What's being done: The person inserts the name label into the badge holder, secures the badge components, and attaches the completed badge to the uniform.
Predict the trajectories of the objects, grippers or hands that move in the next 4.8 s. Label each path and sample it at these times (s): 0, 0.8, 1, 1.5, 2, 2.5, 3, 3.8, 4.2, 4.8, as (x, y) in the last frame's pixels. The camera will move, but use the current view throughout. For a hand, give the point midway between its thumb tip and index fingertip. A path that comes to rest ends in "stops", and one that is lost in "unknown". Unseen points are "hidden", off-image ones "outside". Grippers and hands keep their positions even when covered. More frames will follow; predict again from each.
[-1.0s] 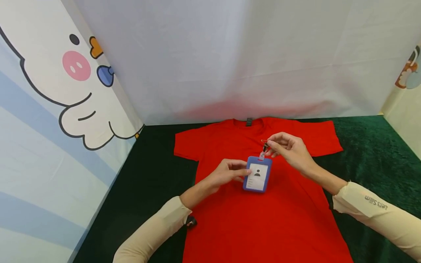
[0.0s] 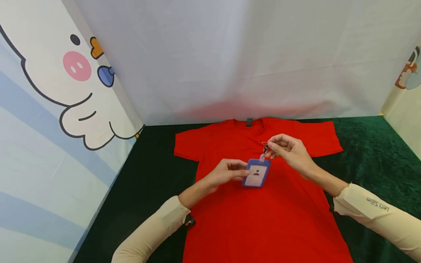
blue ID badge holder with metal pin clip: (256, 173) (256, 176) (256, 177) (258, 179) (259, 184) (256, 182) (256, 182) (254, 182) (256, 183) (253, 185)
left hand: (245, 167) (250, 150) (250, 150) (250, 152) (249, 153) (247, 152) stops
right hand: (262, 145) (258, 150) (259, 149) (258, 150) (257, 152) (254, 154) (252, 155) (254, 153) stops

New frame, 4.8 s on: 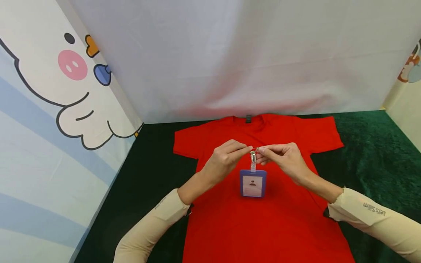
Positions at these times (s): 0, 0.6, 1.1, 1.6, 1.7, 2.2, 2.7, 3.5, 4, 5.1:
blue ID badge holder with metal pin clip: (253, 183) (251, 179) (251, 182) (253, 175) (252, 173) (252, 177) (247, 174) (275, 186) (275, 190) (267, 176)
right hand: (253, 150) (254, 150) (253, 151) (253, 149) (253, 149) (253, 148) (251, 153) (249, 155) (249, 158) (253, 153)

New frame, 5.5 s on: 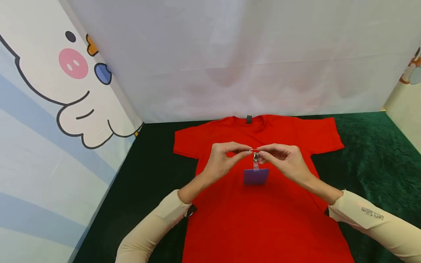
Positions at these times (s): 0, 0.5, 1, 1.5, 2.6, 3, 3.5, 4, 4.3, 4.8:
blue ID badge holder with metal pin clip: (256, 177) (254, 179) (255, 180) (255, 180) (256, 181) (257, 181) (257, 174) (257, 174) (254, 170) (253, 167)
left hand: (246, 151) (246, 152) (246, 153) (247, 154) (248, 154) (247, 154) (252, 155) (253, 152) (252, 149) (248, 139)
right hand: (255, 152) (253, 155) (254, 157) (255, 156) (255, 157) (256, 155) (257, 148) (255, 151) (255, 150) (275, 138)

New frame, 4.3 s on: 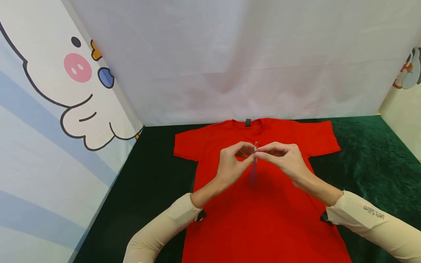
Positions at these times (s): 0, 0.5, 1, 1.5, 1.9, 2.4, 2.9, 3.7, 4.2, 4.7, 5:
blue ID badge holder with metal pin clip: (253, 171) (252, 168) (253, 163) (239, 159) (214, 162) (212, 162) (213, 165) stops
left hand: (251, 150) (247, 141) (246, 131) (233, 129) (212, 134) (212, 136) (213, 138) (216, 141) stops
right hand: (254, 151) (273, 140) (283, 134) (278, 134) (260, 135) (227, 139) stops

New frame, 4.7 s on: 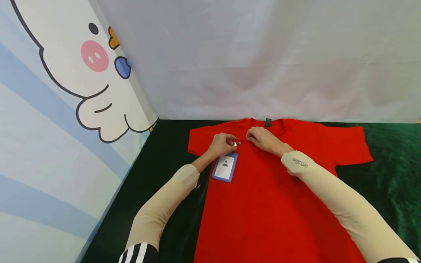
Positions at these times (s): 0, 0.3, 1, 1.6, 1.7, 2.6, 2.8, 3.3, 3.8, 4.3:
blue ID badge holder with metal pin clip: (225, 167) (224, 167) (222, 162) (217, 155) (216, 154) (212, 148) stops

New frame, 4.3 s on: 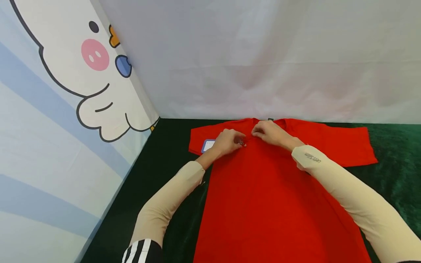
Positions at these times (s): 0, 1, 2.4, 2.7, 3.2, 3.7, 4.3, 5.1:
blue ID badge holder with metal pin clip: (214, 148) (227, 165) (238, 169) (239, 168) (241, 168) (243, 167) (248, 168) (251, 167)
left hand: (239, 140) (226, 149) (243, 140) (243, 140) (243, 138) (243, 138) (245, 139) (245, 141)
right hand: (248, 135) (252, 149) (247, 143) (248, 143) stops

